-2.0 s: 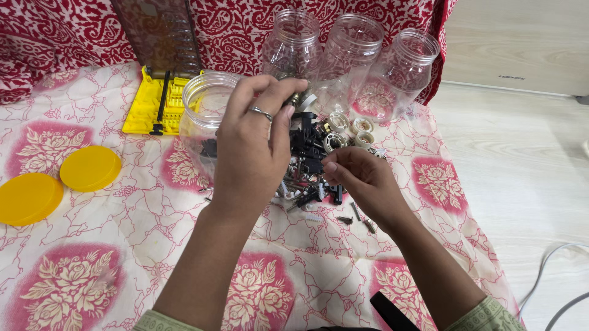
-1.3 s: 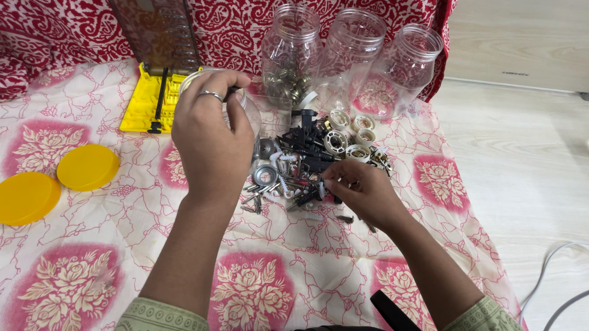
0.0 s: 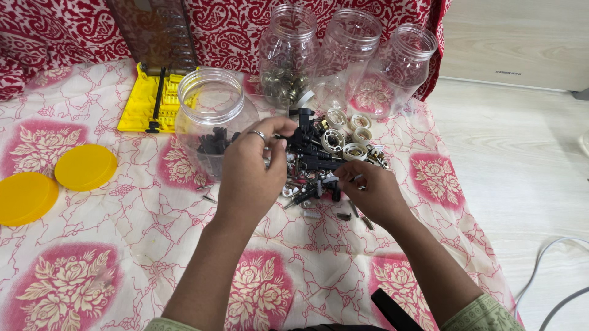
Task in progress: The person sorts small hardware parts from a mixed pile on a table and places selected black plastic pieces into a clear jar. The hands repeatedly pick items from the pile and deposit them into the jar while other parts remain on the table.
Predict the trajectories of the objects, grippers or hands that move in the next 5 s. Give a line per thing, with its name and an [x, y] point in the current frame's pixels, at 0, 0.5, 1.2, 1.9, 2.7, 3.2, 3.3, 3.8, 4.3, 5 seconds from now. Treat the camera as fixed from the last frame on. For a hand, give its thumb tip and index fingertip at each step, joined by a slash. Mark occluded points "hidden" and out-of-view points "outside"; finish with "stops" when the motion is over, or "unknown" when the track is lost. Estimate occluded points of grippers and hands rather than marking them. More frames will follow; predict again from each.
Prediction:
black plastic knob: [335, 194] [334, 189] [336, 177] [316, 169] [266, 110] [217, 100] [216, 99] hidden hidden hidden
left hand: [281, 142]/[291, 124] [287, 167]/[291, 152] [296, 175]/[297, 159] [316, 178]/[313, 157] [269, 121]/[262, 88] [223, 112]/[212, 86] [222, 111]/[211, 83] [232, 117]/[222, 90] [280, 153]/[289, 129] [290, 179]/[288, 151]
right hand: [342, 186]/[340, 176] [330, 204]/[330, 180] [339, 188]/[338, 168] [326, 175]/[325, 160] [324, 173]/[322, 160] [321, 177]/[318, 165] [319, 178]/[317, 166] [318, 183]/[317, 171] [325, 189]/[321, 179] [358, 200]/[369, 171]

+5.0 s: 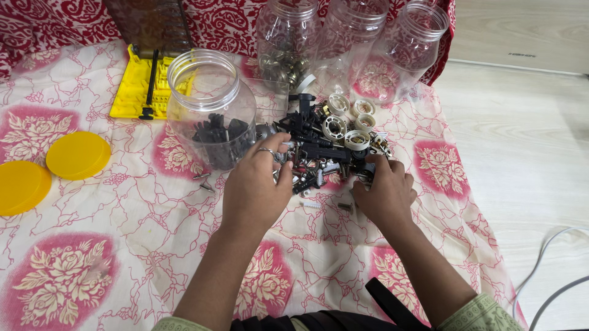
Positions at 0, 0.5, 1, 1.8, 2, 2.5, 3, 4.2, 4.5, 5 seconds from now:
flat black disc: [367, 170] [365, 174] [366, 161] [320, 155] [315, 151] [267, 101] [197, 78] hidden hidden hidden
left hand: [288, 165]/[286, 135] [289, 166]/[289, 141] [289, 164]/[288, 141] [318, 164]/[312, 143] [310, 155]/[312, 141] [261, 108]/[263, 91] [195, 80]/[191, 65] [255, 116]/[263, 95] [294, 165]/[299, 152] [280, 198]/[286, 183]
right hand: [358, 188]/[371, 158] [363, 183]/[371, 161] [360, 169]/[367, 153] [332, 162]/[331, 149] [327, 159]/[325, 145] [333, 153]/[328, 148] [337, 152]/[331, 148] [324, 171]/[321, 164] [309, 197]/[301, 168] [314, 202]/[302, 181]

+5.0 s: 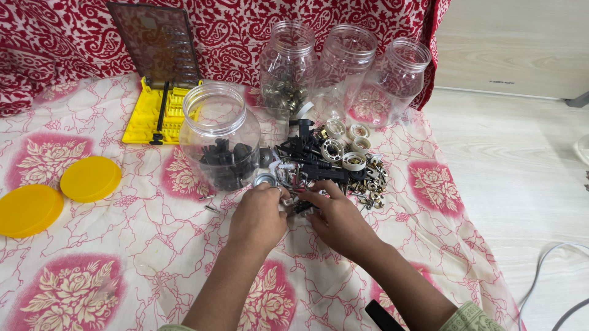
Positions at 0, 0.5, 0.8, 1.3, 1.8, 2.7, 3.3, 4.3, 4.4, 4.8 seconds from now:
black cylindrical part with white tip: [303, 206] [310, 204] [311, 198] [313, 172] [321, 149] [228, 101] hidden hidden hidden hidden
long flat black plastic bar: [326, 174] [326, 174] [326, 174] hidden hidden hidden hidden [320, 172] [312, 170] hidden
left hand: [281, 214]/[286, 199] [284, 214]/[286, 199] [293, 209]/[291, 197] [316, 180]/[315, 167] [321, 157]/[318, 140] [224, 123]/[227, 86] [231, 119]/[226, 90] [300, 180]/[297, 155] [300, 184]/[296, 161] [296, 195]/[291, 180]
right hand: [313, 217]/[302, 197] [313, 214]/[309, 197] [319, 204]/[315, 192] [335, 177]/[326, 171] [324, 176]/[326, 153] [318, 186]/[310, 173] [317, 188]/[310, 178] [326, 175]/[323, 159] [322, 171]/[317, 151] [299, 179]/[294, 137]

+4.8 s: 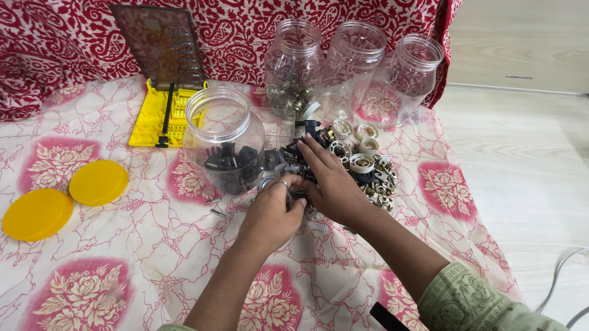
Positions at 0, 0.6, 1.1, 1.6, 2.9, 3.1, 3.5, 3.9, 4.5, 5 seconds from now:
angular black plastic bracket: hidden hidden hidden [314, 180] [311, 157] [308, 146] [236, 117] [202, 105] [203, 129] hidden
left hand: [302, 201]/[298, 185] [300, 203]/[297, 186] [300, 203]/[296, 187] [298, 202]/[296, 188] [306, 166]/[304, 144] [303, 159]/[302, 133] [234, 124]/[237, 104] [191, 118]/[193, 107] [201, 133]/[203, 116] [210, 134]/[211, 113]
right hand: [306, 185]/[301, 141] [311, 183]/[302, 161] [317, 188]/[298, 154] [310, 190]/[307, 163] [321, 170]/[320, 148] [326, 167]/[321, 147] [326, 173]/[322, 155] [315, 181]/[312, 163] [301, 184]/[297, 168] [314, 181]/[309, 165]

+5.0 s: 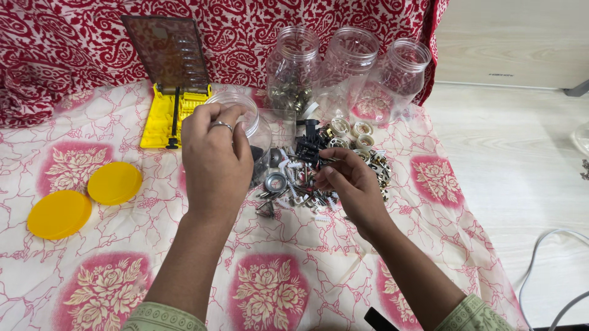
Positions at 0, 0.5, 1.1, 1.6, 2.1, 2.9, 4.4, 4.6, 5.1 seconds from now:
wide clear plastic jar: [233, 141] [233, 141] [233, 141] [233, 141] [233, 141] [233, 141] [249, 138] stops
black stem part with metal tip: hidden hidden hidden hidden hidden hidden [337, 144] [340, 134] [329, 124]
left hand: [240, 127]/[242, 108] [310, 138]/[319, 115] [318, 179]/[314, 158] [310, 181]/[303, 159] [312, 180]/[305, 158] [317, 179]/[310, 156] [281, 132]/[264, 124] [279, 131]/[269, 127] [317, 126]/[307, 94]
right hand: [328, 169]/[322, 155] [343, 161]/[338, 149] [335, 169]/[330, 142] [331, 172]/[326, 158] [330, 170]/[325, 137] [330, 169]/[327, 153] [337, 148]/[339, 140] [341, 139]/[342, 131] [340, 130]/[337, 116]

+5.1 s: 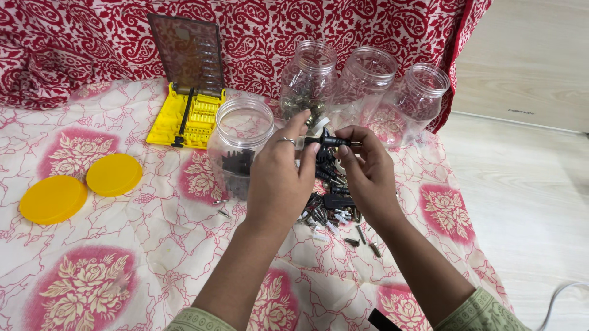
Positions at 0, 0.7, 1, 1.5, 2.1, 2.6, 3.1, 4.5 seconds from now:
black stem part with metal tip: [329, 142] [322, 134] [294, 115] [259, 113] [249, 123] hidden hidden hidden
left hand: [315, 142]/[308, 108] [329, 141]/[324, 110] [304, 123]/[296, 93] [271, 118]/[263, 94] [261, 130]/[252, 108] [296, 128]/[305, 115] [323, 170]/[325, 142] [278, 211]/[281, 186]
right hand: [341, 148]/[339, 135] [348, 145]/[350, 126] [357, 147]/[354, 130] [360, 150]/[355, 134] [358, 155]/[354, 140] [353, 160]/[350, 147] [354, 174]/[351, 155] [316, 189]/[321, 173]

